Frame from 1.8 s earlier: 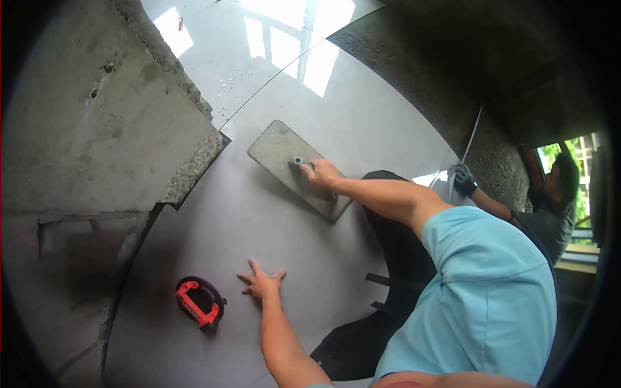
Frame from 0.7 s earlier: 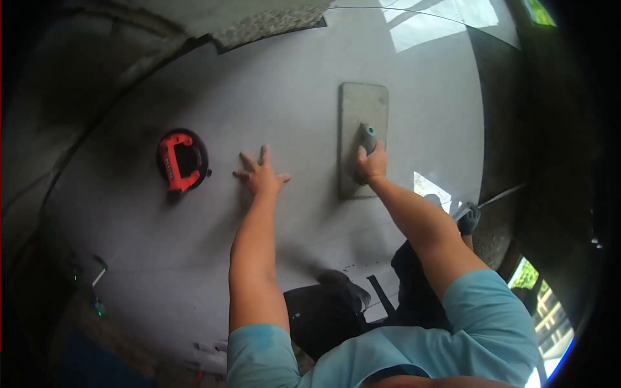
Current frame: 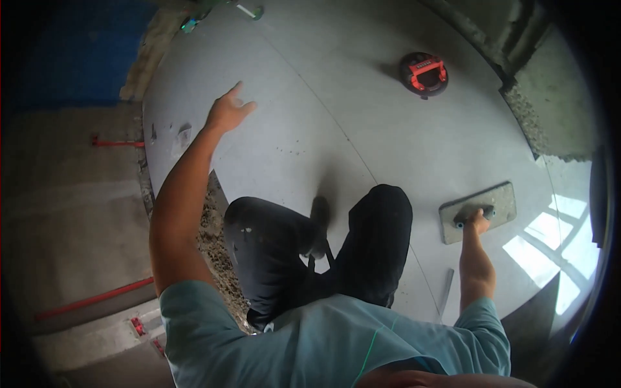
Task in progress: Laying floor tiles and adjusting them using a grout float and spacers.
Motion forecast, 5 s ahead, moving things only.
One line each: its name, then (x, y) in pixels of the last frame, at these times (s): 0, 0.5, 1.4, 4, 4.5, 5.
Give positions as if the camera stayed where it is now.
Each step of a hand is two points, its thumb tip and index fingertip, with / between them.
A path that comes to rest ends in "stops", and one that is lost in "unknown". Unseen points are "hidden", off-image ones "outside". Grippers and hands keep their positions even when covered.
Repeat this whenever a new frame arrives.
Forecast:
clear plastic bag of spacers: (181, 139) (181, 139) (163, 146) (300, 63) (336, 34) (336, 34)
red and black tile leveler: hidden hidden hidden (268, 84) (227, 99) (305, 103)
left hand: (255, 105)/(239, 83) (213, 245)/(208, 246) (181, 163)/(174, 165) (270, 82)/(270, 84) (228, 111)/(226, 108) (297, 135)/(287, 131)
right hand: (479, 208)/(484, 217) (490, 207)/(489, 212) (256, 136)/(250, 125) (326, 140)/(330, 131) (337, 322)/(345, 314) (281, 374)/(281, 368)

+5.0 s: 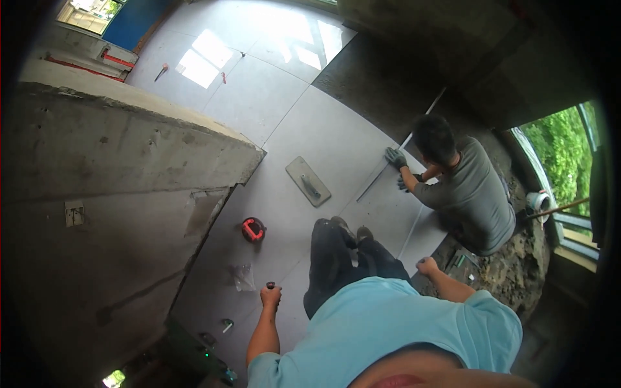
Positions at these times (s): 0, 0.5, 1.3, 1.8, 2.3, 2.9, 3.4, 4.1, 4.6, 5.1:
red plastic hook wrench: (223, 78) (223, 78) (223, 78) (223, 78) (223, 78) (229, 82) (206, 78) (169, 77) (158, 118) (157, 106)
red and black tile leveler: (271, 285) (227, 203) (208, 98) (198, 105) (209, 95) (233, 72) (254, 55) (254, 64) (262, 48) (270, 34)
left hand: (278, 286)/(278, 289) (236, 195)/(238, 198) (213, 92)/(216, 99) (202, 98)/(206, 100) (211, 89)/(216, 87) (274, 61)/(276, 60) (252, 54)/(253, 50) (254, 60)/(256, 58) (274, 44)/(276, 43) (267, 40)/(264, 36)
right hand: (416, 266)/(418, 266) (355, 140)/(356, 135) (312, 69)/(318, 73) (254, 21)/(256, 22) (214, 36)/(218, 36) (230, 82)/(236, 79) (209, 76)/(212, 73) (174, 76)/(175, 73) (156, 111)/(161, 109) (140, 124)/(145, 132)

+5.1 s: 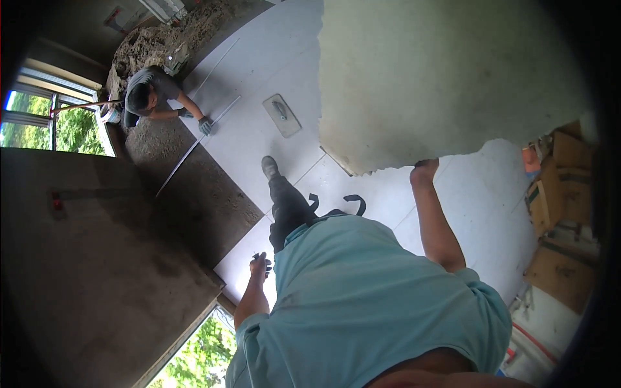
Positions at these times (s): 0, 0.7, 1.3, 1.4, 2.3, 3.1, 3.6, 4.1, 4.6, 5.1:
red plastic hook wrench: (425, 193) (428, 223) (315, 112) (314, 95) hidden (326, 46) (364, 58) (346, 56) stops
red and black tile leveler: (257, 257) (185, 128) (209, 61) (217, 51) hidden (316, 23) (334, 25) (320, 27) (328, 34) (331, 34)
left hand: (262, 250)/(267, 259) (200, 131)/(202, 142) (210, 74)/(212, 78) (218, 59)/(220, 63) outside (311, 27)/(319, 29) (330, 30)/(337, 29) (315, 36)/(313, 36) (320, 38)/(329, 37) (322, 38)/(331, 37)
right hand: (435, 146)/(429, 138) (416, 220)/(410, 223) (301, 122)/(298, 121) (303, 99)/(301, 100) (293, 22)/(296, 27) (326, 46)/(329, 46) (358, 56)/(362, 59) (315, 33)/(319, 32) (326, 43)/(327, 45) (329, 42)/(330, 44)

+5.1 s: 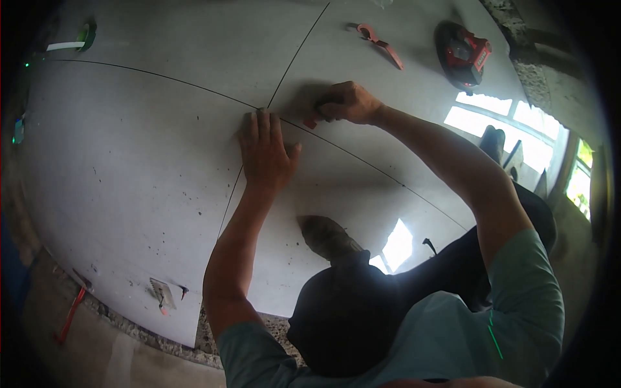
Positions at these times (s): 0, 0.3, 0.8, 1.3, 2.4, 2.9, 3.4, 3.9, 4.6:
red plastic hook wrench: (380, 45) (380, 45) (380, 45) (380, 45) (380, 45) (380, 45) (380, 45) (380, 45) (363, 27)
red and black tile leveler: (315, 116) (280, 154) stops
red and black tile leveler: hidden (296, 130) (250, 108) (263, 104) (280, 99) (286, 93) (284, 91) (266, 98) (267, 99)
left hand: (297, 143)/(274, 115) (288, 143)/(283, 136) (238, 113)/(240, 124) (260, 107)/(248, 115) (265, 94)/(267, 106) (272, 90)/(276, 101) (270, 90)/(274, 101) (267, 94)/(277, 108) (240, 114)/(234, 111)
right hand: (325, 111)/(320, 109) (304, 137)/(300, 120) (310, 119)/(313, 103) (310, 114)/(312, 103) (274, 101)/(273, 95) (281, 99)/(280, 93) (281, 96)/(280, 91) (276, 103)/(271, 100) (350, 28)/(360, 14)

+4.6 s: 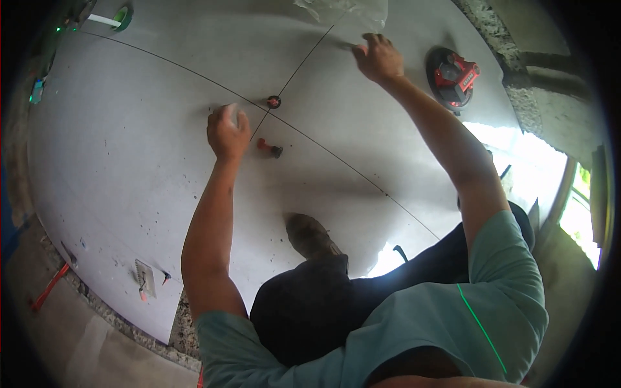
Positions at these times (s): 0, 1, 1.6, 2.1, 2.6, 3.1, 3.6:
red plastic hook wrench: (363, 48) (285, 92) (285, 91) (290, 96) (308, 67) (356, 73) (359, 76)
left hand: (249, 110)/(244, 108) (263, 115)/(256, 103) (271, 99)/(269, 99) (270, 99)/(270, 100) (265, 110)/(252, 90) unknown
right hand: (352, 49)/(362, 38) (294, 90)/(296, 88) (292, 95)/(290, 91) (290, 100)/(292, 100) (312, 74)/(314, 72) (356, 78)/(358, 71) (282, 168)/(274, 148)

